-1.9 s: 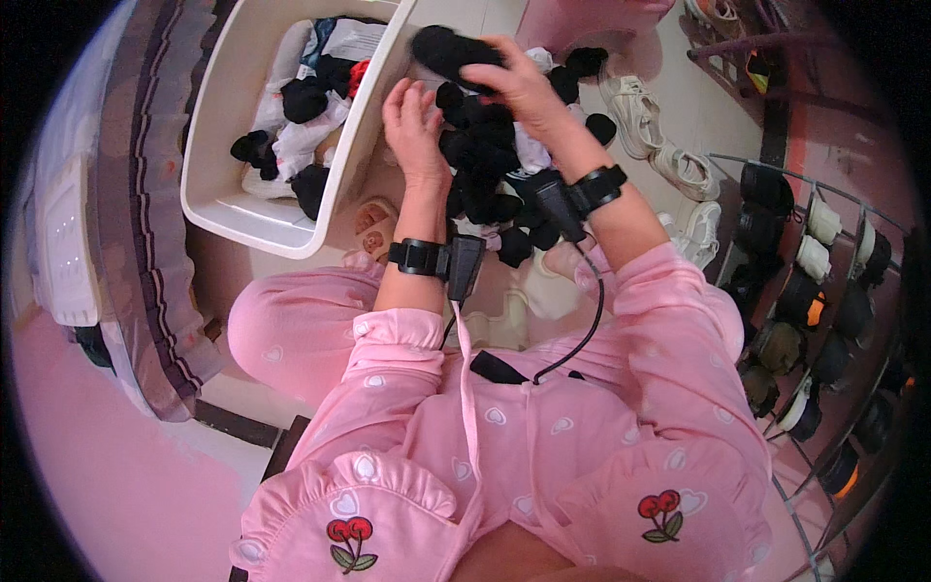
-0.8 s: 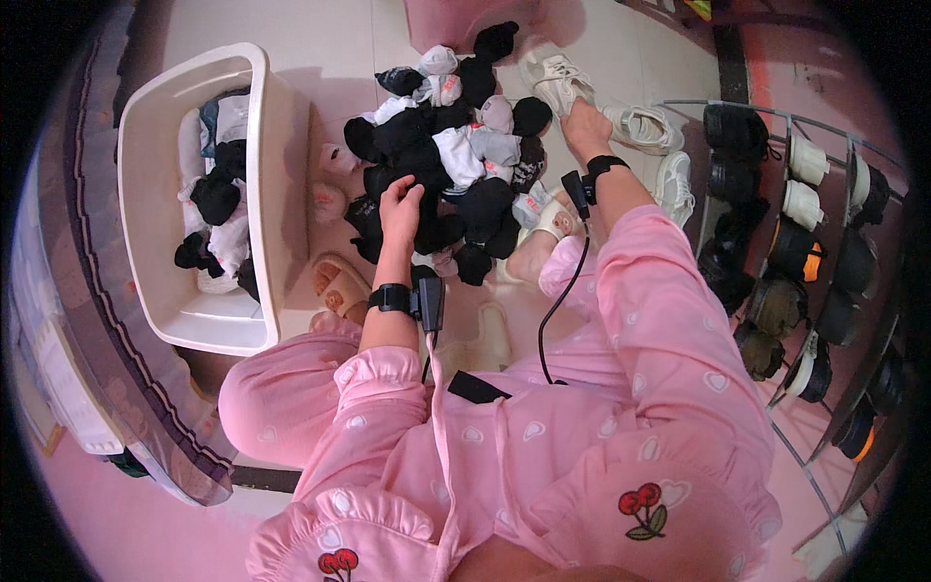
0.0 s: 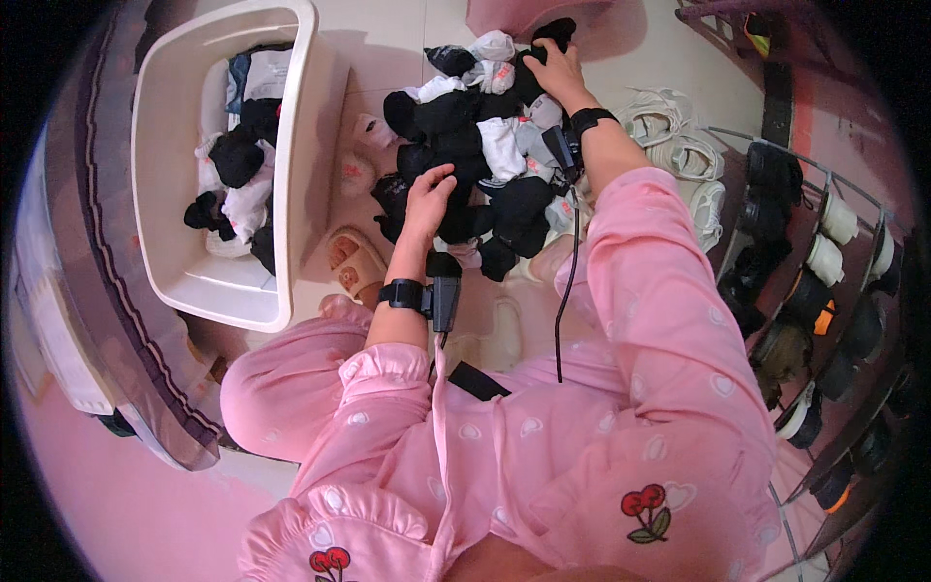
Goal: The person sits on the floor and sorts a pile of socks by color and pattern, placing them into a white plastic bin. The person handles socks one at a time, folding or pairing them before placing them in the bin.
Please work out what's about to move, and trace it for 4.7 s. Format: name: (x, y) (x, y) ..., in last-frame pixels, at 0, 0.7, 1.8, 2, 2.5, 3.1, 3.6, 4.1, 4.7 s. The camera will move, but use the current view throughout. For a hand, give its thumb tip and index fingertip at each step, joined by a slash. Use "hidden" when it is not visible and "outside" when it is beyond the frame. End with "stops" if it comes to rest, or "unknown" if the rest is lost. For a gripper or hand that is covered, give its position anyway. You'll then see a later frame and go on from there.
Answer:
black sock bundle: (553, 35) (514, 92) (514, 111) stops
mauve-gray sock bundle: (545, 112) hidden (504, 124) (502, 122) (477, 136) (254, 102) (237, 106) (220, 110) (220, 110)
white sock bundle: (500, 148) (500, 148) (500, 148) (500, 148) (500, 148) (500, 148) (489, 147) (462, 164) (449, 164)
left hand: (451, 179)/(450, 166) (441, 186)/(442, 177) (235, 209)/(265, 170) (374, 177)/(395, 160) (445, 178)/(439, 164) (224, 206)/(267, 131) (431, 182)/(440, 176) (423, 162)/(449, 153) (426, 184)/(438, 155)
right hand: (523, 58)/(536, 39) (517, 119)/(520, 103) (524, 148)/(528, 142) (513, 141)/(523, 104) (478, 145)/(486, 133) (465, 121)/(458, 118) (479, 188)/(482, 186) (491, 190)/(488, 190) (470, 169)/(452, 168)

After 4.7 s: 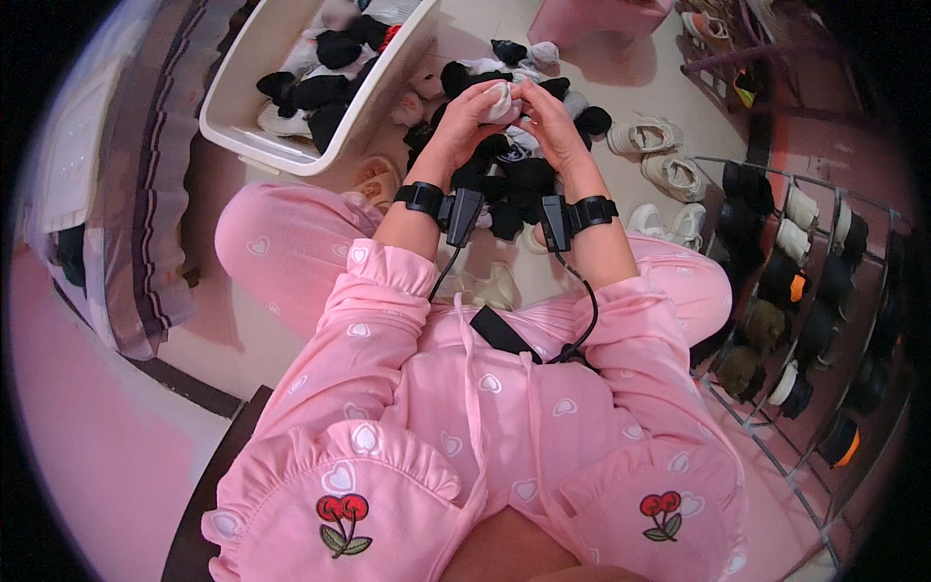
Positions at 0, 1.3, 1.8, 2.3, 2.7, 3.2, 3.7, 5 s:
white sock bundle: (502, 102) (370, 50) stops
black sock bundle: hidden (512, 144) (436, 51) (383, 19) (350, 3) stops
pale pink sock bundle with dark spot: (428, 81) (428, 81) (428, 81) (428, 81) (428, 81) (441, 87) (443, 102) (489, 105)
pale pink sock bundle: (409, 109) (409, 109) hidden hidden hidden hidden (436, 125) hidden
black and gray sock bundle: (509, 51) (509, 51) (509, 51) (509, 51) (509, 51) (505, 60) (547, 70) (554, 98)
white sock bundle with red mark: (543, 54) (543, 54) (543, 54) (543, 54) (543, 54) (539, 76) (535, 98) (496, 175)
left hand: (492, 91)/(503, 83) (489, 126)/(485, 130) (433, 48)/(444, 46) (414, 53)/(422, 50) (439, 94)/(417, 85) (451, 100)/(432, 86) (442, 103)/(432, 102) (475, 98)/(484, 100)
right hand: (529, 85)/(513, 89) (515, 151)/(528, 135) (505, 73)/(492, 73) (497, 93)/(493, 97) (508, 79)/(513, 63) (515, 71)/(519, 53) (547, 79)/(555, 74) (486, 112)/(487, 91)

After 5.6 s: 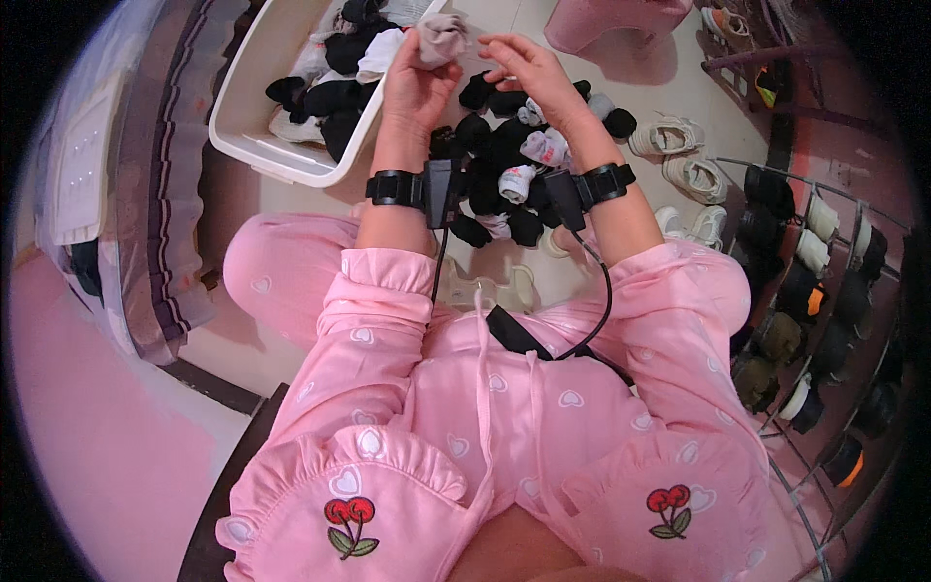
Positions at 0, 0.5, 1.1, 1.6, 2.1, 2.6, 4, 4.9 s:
pale pink sock bundle: (441, 39) (410, 31) hidden hidden hidden hidden hidden hidden
light gray sock bundle with red mark: (544, 147) (544, 147) (544, 147) (543, 146) (514, 140) (385, 30) (295, 95) (295, 95)
white and gray sock bundle: hidden (539, 106) (539, 106) (539, 106) (539, 106) (539, 106) (506, 111) (425, 49)
left hand: (408, 34)/(432, 27) (377, 51)/(397, 38) (488, 121)/(492, 123) (510, 144)/(506, 147) (512, 134)/(513, 140) (386, 48)/(425, 29) (507, 121)/(496, 104) (413, 69)/(412, 52)
right hand: (495, 46)/(482, 44) (520, 131)/(519, 134) (532, 170)/(539, 159) (546, 158)/(557, 140) (514, 153)/(517, 149) (544, 110)/(542, 112) (515, 123)/(516, 106) (512, 76)/(504, 76)

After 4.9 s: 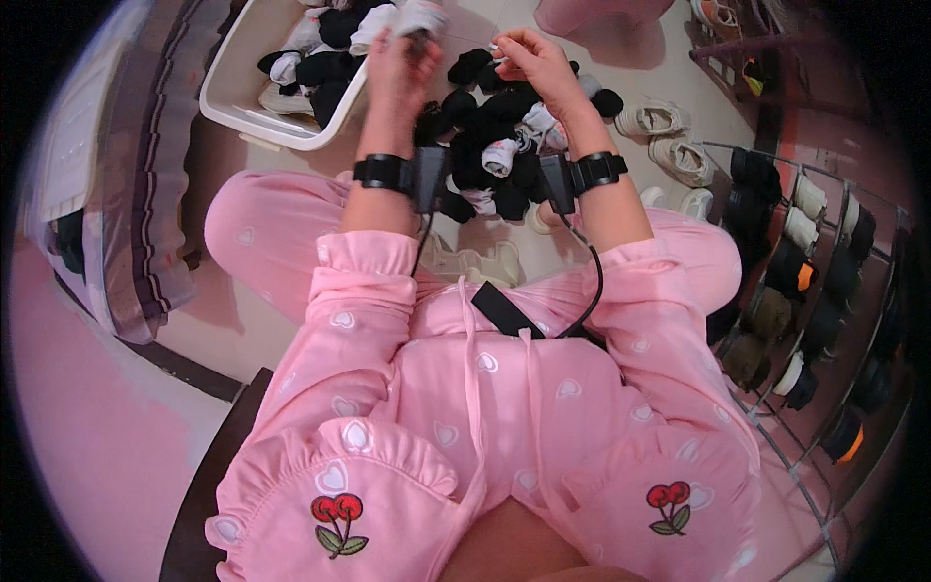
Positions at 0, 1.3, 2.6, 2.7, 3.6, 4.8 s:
white sock bundle: (372, 28) (372, 28) (373, 28) (351, 30) (357, 26) hidden
white sock bundle with red mark: (499, 156) (491, 116) hidden hidden hidden hidden
white and gray sock bundle: (417, 22) (326, 38) hidden hidden hidden hidden
light gray sock bundle: hidden hidden hidden (582, 157) (552, 172) (317, 33)
left hand: (405, 38)/(405, 23) (494, 110)/(493, 99) (380, 52)/(378, 48) (359, 41)/(352, 41) (500, 138)/(498, 139) (314, 47)/(360, 27)
right hand: (501, 44)/(494, 46) (494, 112)/(491, 102) (489, 74)/(480, 77) (488, 85)/(481, 88) (548, 163)/(562, 168) (513, 74)/(504, 91)

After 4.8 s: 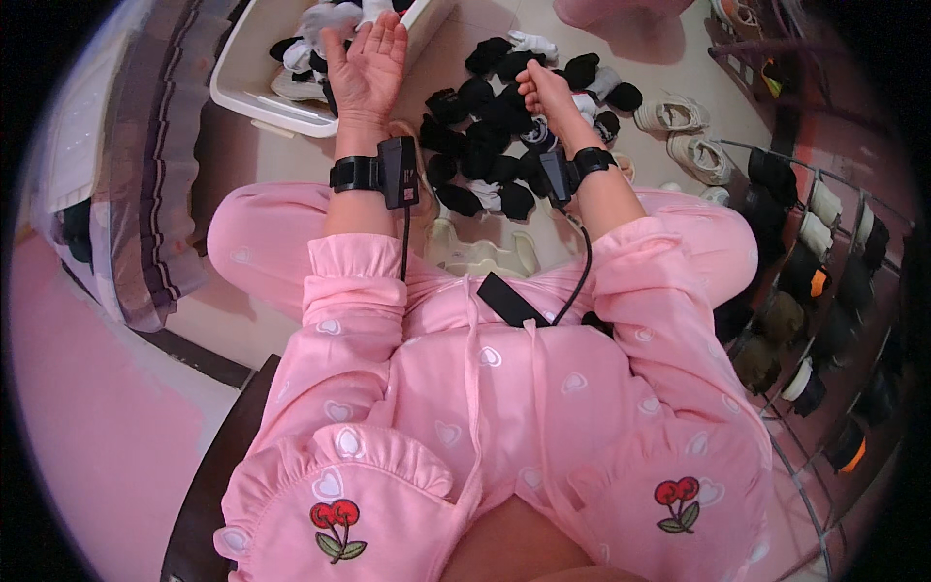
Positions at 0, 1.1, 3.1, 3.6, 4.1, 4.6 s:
light gray sock bundle: (332, 19) (292, 30) (292, 30) (292, 30) (292, 30) hidden
light gray sock bundle with red mark: hidden (571, 110) (314, 26) stops
navy sock bundle with white stripes: (537, 134) (537, 134) (478, 73) (295, 85) stops
black sock bundle: hidden hidden hidden (526, 154) (518, 137) (484, 118)
left hand: (329, 33)/(376, 13) (505, 94)/(512, 102) (469, 53)/(480, 53) (412, 45)/(425, 43) (474, 91)/(479, 96) (473, 93)/(479, 102)
right hand: (533, 65)/(523, 82) (568, 104)/(580, 110) (520, 57)/(507, 55) (514, 118)/(518, 122) (512, 153)/(536, 133) (495, 110)/(493, 108)

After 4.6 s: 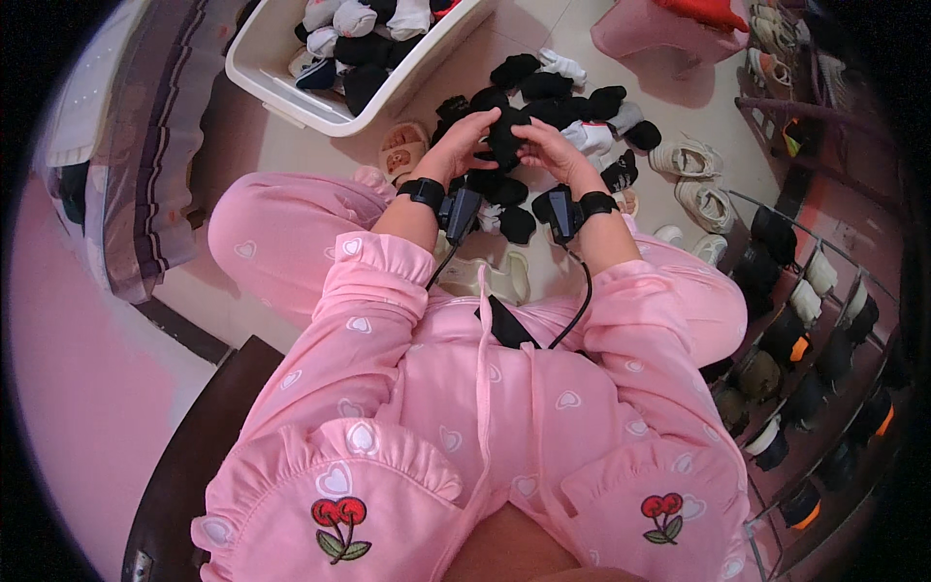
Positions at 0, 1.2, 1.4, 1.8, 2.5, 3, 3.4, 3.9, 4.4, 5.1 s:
black sock bundle: (503, 140) (292, 51) stops
black sock bundle: hidden (491, 175) (497, 153) (374, 52) (331, 85) stops
long pale gray socks: (490, 218) (490, 218) (490, 218) (490, 218) (491, 215) (513, 135) (519, 132) (538, 129) (529, 107) (526, 99)
left hand: (496, 111)/(500, 119) (454, 81)/(466, 82) (447, 83)/(462, 87) (408, 71)/(430, 59) (452, 96)/(465, 95) (501, 114)/(512, 115) (502, 97)/(527, 103) (531, 116)/(535, 102) (530, 88)/(527, 73) (503, 79)/(525, 74)
right hand: (515, 131)/(513, 127) (496, 186)/(498, 184) (507, 140)/(507, 152) (469, 69)/(448, 63) (496, 233)/(499, 226) (531, 112)/(525, 124) (559, 90)/(550, 95) (576, 85)/(564, 82) (555, 88)/(550, 79) (592, 78)/(580, 79)

